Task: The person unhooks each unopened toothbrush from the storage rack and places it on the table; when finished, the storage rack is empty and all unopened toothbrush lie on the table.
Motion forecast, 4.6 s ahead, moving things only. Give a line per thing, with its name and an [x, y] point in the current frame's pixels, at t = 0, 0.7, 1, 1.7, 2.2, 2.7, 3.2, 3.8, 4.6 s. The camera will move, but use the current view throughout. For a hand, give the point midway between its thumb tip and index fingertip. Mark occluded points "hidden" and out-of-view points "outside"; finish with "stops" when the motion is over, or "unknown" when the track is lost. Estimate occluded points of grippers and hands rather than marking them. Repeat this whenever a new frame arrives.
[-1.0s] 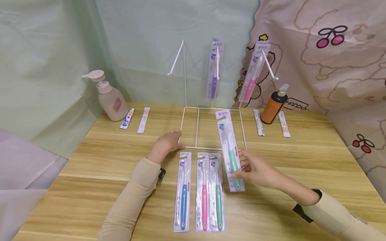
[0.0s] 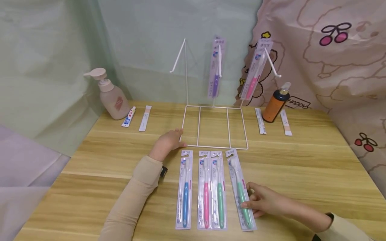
packaged green toothbrush: [241, 189] [236, 190] stops
right hand: [237, 202] [230, 204] [231, 204] [233, 192] [233, 151] [223, 108] [212, 96] [207, 95] [205, 104]

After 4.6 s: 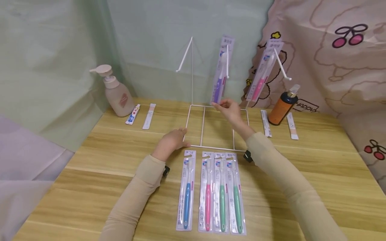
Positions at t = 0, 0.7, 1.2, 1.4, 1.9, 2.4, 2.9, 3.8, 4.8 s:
packaged purple toothbrush: [222, 72] [220, 70] [220, 74] [222, 75] [221, 84] [223, 94] [224, 107] [229, 114] [259, 154]
right hand: [210, 104] [204, 91] [206, 96] [208, 97] [208, 106] [210, 116] [213, 132] [215, 137] [254, 166]

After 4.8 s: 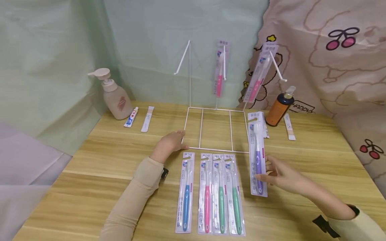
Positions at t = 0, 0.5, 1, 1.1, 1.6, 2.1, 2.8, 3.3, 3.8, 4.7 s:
packaged purple toothbrush: [257, 155] [261, 185] [255, 196] [254, 196] [251, 195] stops
right hand: [252, 167] [256, 196] [250, 208] [248, 208] [250, 212] [251, 212] [248, 186] [232, 134] [218, 95] [214, 82]

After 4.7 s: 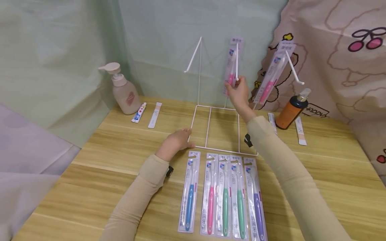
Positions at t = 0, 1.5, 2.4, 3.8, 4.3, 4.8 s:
packaged pink toothbrush: [233, 67] [233, 90] [234, 108] [261, 148] [275, 180] [278, 195]
right hand: [224, 81] [221, 111] [224, 133] [252, 175] [269, 201] [270, 210]

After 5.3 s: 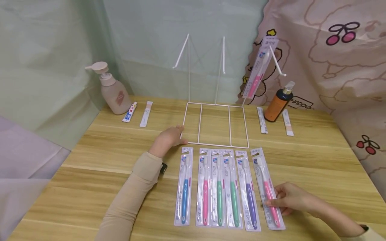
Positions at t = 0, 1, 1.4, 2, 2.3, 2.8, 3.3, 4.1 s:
packaged pink toothbrush: [259, 68] [259, 68] [259, 68] [259, 68] [259, 68] [259, 68] [261, 69] [260, 77]
right hand: [262, 205] [266, 208] [266, 190] [253, 133] [247, 112] [246, 93] [246, 93] [244, 104]

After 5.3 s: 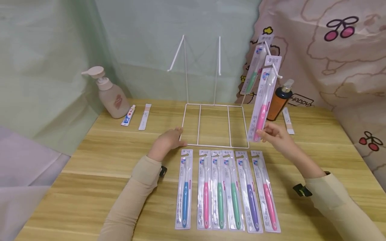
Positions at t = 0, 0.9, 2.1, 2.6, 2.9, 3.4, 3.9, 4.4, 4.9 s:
packaged pink toothbrush: [264, 99] [272, 114] [292, 147] [289, 184] [286, 186] [283, 190] stops
right hand: [251, 132] [261, 152] [286, 168] [289, 200] unknown

